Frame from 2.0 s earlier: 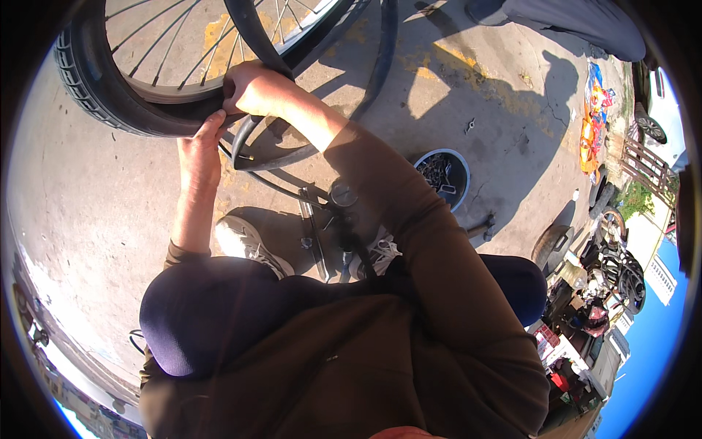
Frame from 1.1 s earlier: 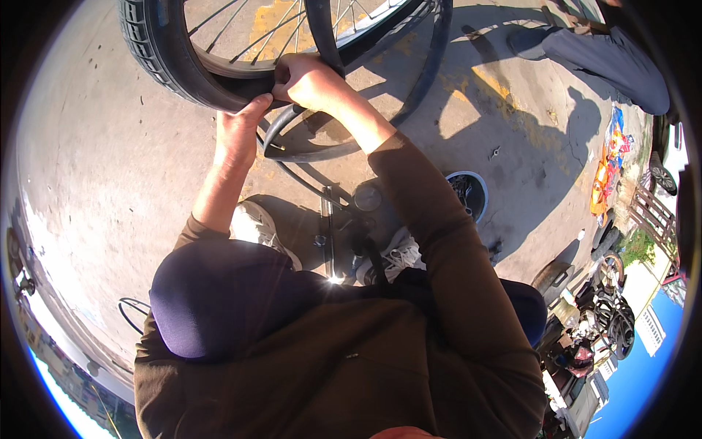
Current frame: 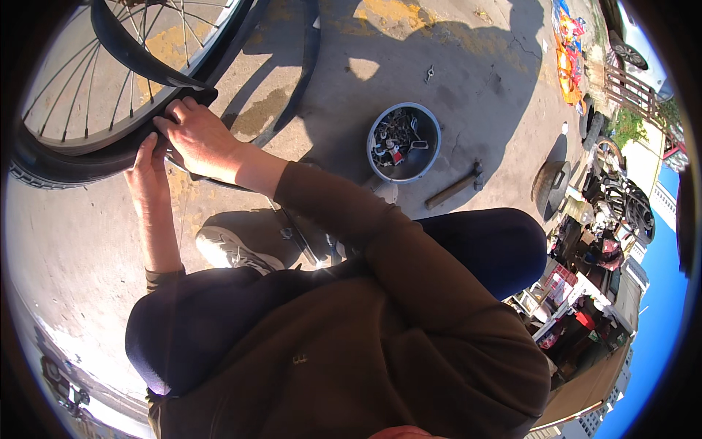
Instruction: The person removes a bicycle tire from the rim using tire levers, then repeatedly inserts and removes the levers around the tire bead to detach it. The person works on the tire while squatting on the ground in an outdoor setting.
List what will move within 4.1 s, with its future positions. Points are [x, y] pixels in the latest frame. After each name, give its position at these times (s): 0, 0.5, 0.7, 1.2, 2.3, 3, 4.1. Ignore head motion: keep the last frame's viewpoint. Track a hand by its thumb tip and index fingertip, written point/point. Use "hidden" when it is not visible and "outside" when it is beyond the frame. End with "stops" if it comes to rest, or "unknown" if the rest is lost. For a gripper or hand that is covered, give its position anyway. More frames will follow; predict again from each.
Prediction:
black bicycle tire: [88, 165] [89, 159] [89, 154] [89, 152] [98, 145] [104, 146] [105, 131]
small thin metal tool: hidden hidden hidden hidden [196, 132] [184, 156] [144, 161]
left hand: [150, 136]/[142, 121] [151, 131]/[142, 116] [145, 131]/[138, 118] [146, 127]/[141, 117] [162, 129]/[158, 121] [164, 125]/[159, 122] [125, 151]/[133, 139]
right hand: [171, 147]/[163, 119] [191, 138]/[182, 123] [283, 116]/[290, 116] [400, 127]/[399, 127] [211, 135]/[204, 133] [190, 166]/[190, 168] [144, 151]/[146, 138]

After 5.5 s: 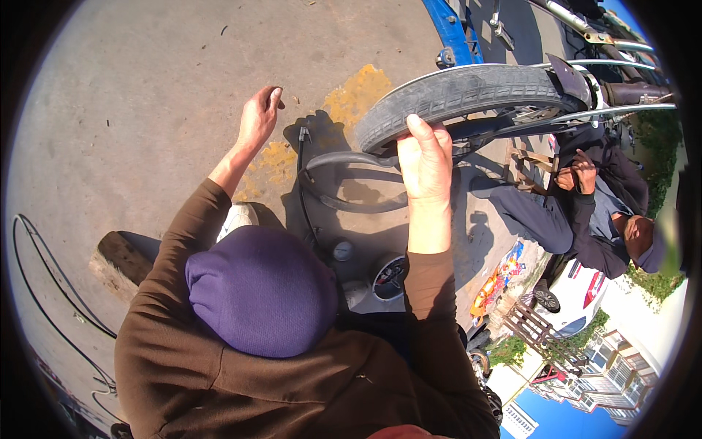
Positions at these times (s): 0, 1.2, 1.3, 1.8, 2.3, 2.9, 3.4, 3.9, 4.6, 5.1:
black bicycle tire: [450, 93] [463, 91] [464, 91] [461, 90] [465, 88] [455, 85] [420, 77] [355, 78] [341, 56] [339, 67]
small thin metal tool: [276, 92] [391, 102] [392, 102] [392, 101] [398, 103] [385, 103] [358, 109] hidden hidden hidden
left hand: [281, 92]/[281, 89] [391, 109]/[388, 101] [391, 109]/[389, 100] [388, 106]/[389, 98] [390, 105]/[394, 96] [379, 107]/[384, 99] [356, 114]/[358, 108] [339, 134]/[338, 127] [342, 136]/[334, 142] [347, 143]/[345, 143]
right hand: [416, 116]/[410, 107] [412, 112]/[407, 99] [412, 112]/[407, 99] [409, 114]/[405, 100] [402, 115]/[401, 106] [391, 117]/[394, 109] [367, 132]/[377, 124] [341, 159]/[364, 134] [335, 177]/[364, 155] [360, 166]/[368, 154]

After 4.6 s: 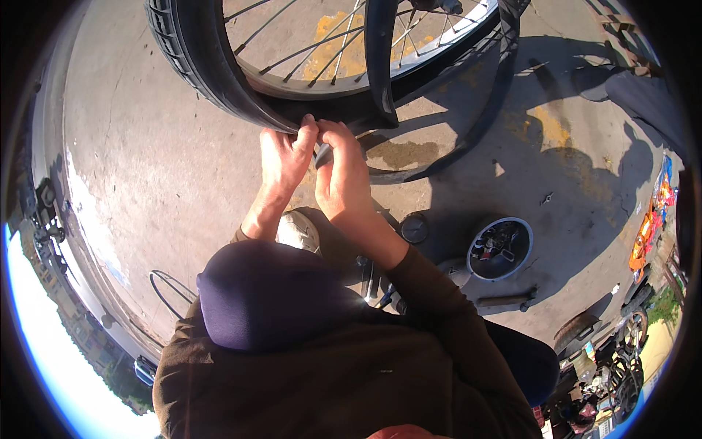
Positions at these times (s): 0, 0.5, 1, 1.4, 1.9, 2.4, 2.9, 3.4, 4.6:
black bicycle tire: [219, 71] [225, 82] [224, 84] [225, 84] [227, 84] [244, 89] [262, 93] [265, 88] [267, 7]
left hand: [308, 118]/[311, 126] [311, 124]/[315, 123] [313, 125]/[317, 122] [315, 127]/[319, 118] [316, 127]/[319, 119] [321, 129]/[323, 121] [328, 131]/[327, 125] [329, 127]/[327, 122] [260, 120]/[268, 103]
right hand: [322, 164]/[324, 129] [341, 139]/[333, 123] [334, 122]/[324, 106] [335, 126]/[326, 111] [329, 125]/[324, 109] [330, 119]/[327, 111] [329, 126]/[331, 111] [349, 133]/[342, 108] [269, 104]/[270, 94]

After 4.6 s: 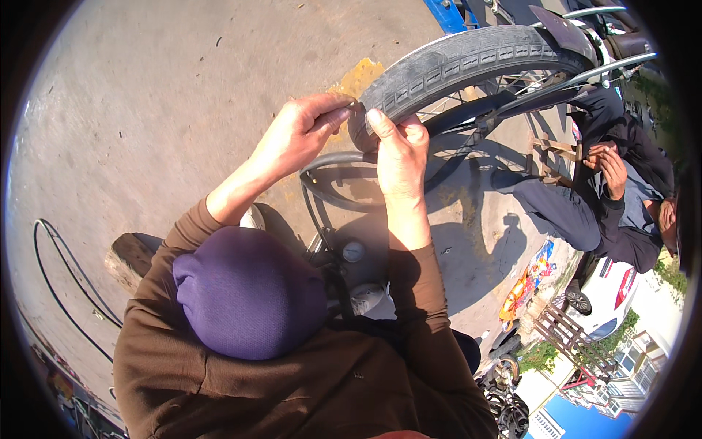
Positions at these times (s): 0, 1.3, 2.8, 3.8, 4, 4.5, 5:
black bicycle tire: [433, 68] [441, 75] [366, 77] [343, 58] [345, 51] [334, 47] [331, 55]
small thin metal tool: [350, 108] [368, 109] [338, 138] hidden hidden hidden hidden
left hand: [345, 116]/[352, 107] [353, 119]/[363, 107] [337, 131]/[340, 138] [336, 142]/[327, 139] [359, 140]/[338, 138] [345, 136]/[340, 137] [345, 139]/[346, 133]
right hand: [373, 114]/[372, 106] [378, 121]/[384, 109] [345, 144]/[359, 133] [344, 160]/[354, 144] [343, 163]/[354, 142] [345, 168]/[356, 147] [361, 144]/[360, 132]

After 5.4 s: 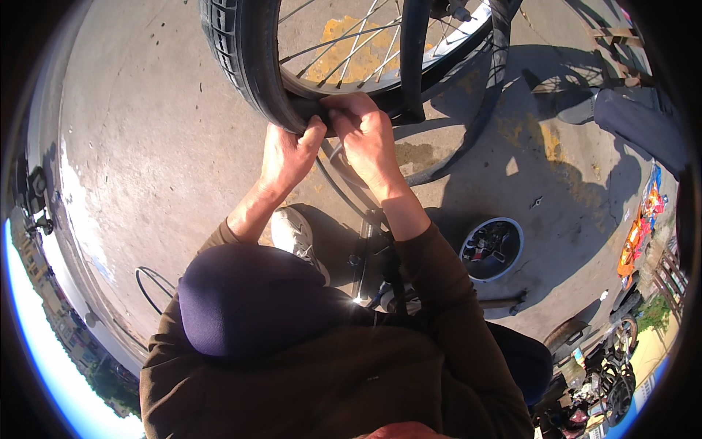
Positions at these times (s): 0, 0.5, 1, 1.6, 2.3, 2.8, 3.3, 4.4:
black bicycle tire: [254, 66] [257, 70] [256, 70] [254, 70] [265, 68] [296, 28] [307, 8] [310, 11]
small thin metal tool: hidden hidden hidden hidden hidden [279, 109] [290, 100] [297, 96]
left hand: [314, 120]/[318, 106] [318, 118]/[321, 115] [318, 118]/[320, 115] [317, 117]/[321, 115] [322, 117]/[322, 120] [282, 117]/[288, 109] [286, 112]/[293, 104] [290, 109]/[301, 101]
right hand: [337, 112]/[327, 104] [336, 113]/[327, 105] [336, 114]/[326, 104] [338, 116]/[329, 107] [323, 136]/[321, 96] [289, 113]/[296, 101] [295, 101]/[299, 82] [296, 106]/[305, 94]

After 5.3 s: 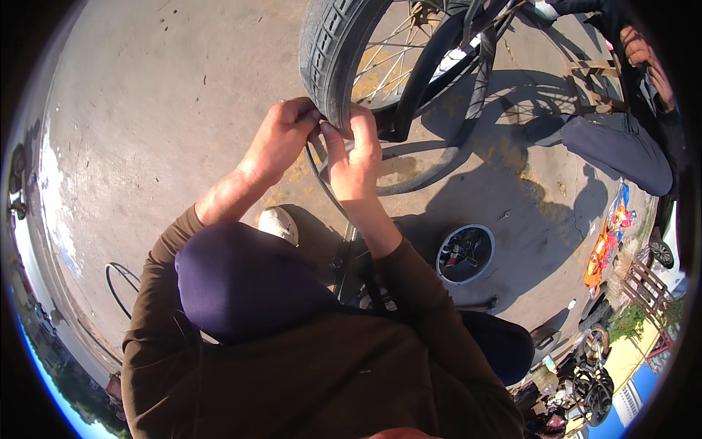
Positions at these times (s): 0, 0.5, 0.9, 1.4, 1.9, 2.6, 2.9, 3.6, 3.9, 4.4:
black bicycle tire: [335, 57] [282, 51] [261, 38] [249, 49] [247, 62] [281, 85] [289, 86] [296, 90] stops
left hand: [319, 113]/[325, 119] [330, 122]/[319, 120] [320, 110]/[319, 111] [318, 123]/[322, 115] [321, 126]/[323, 122] [332, 127]/[335, 122] [334, 129]/[333, 128] stops
right hand: [326, 125]/[335, 108] [331, 142]/[327, 121] [328, 137]/[328, 111] [341, 133]/[351, 101] [347, 123]/[349, 109] [342, 124]/[349, 97] [342, 126]/[345, 91] stops

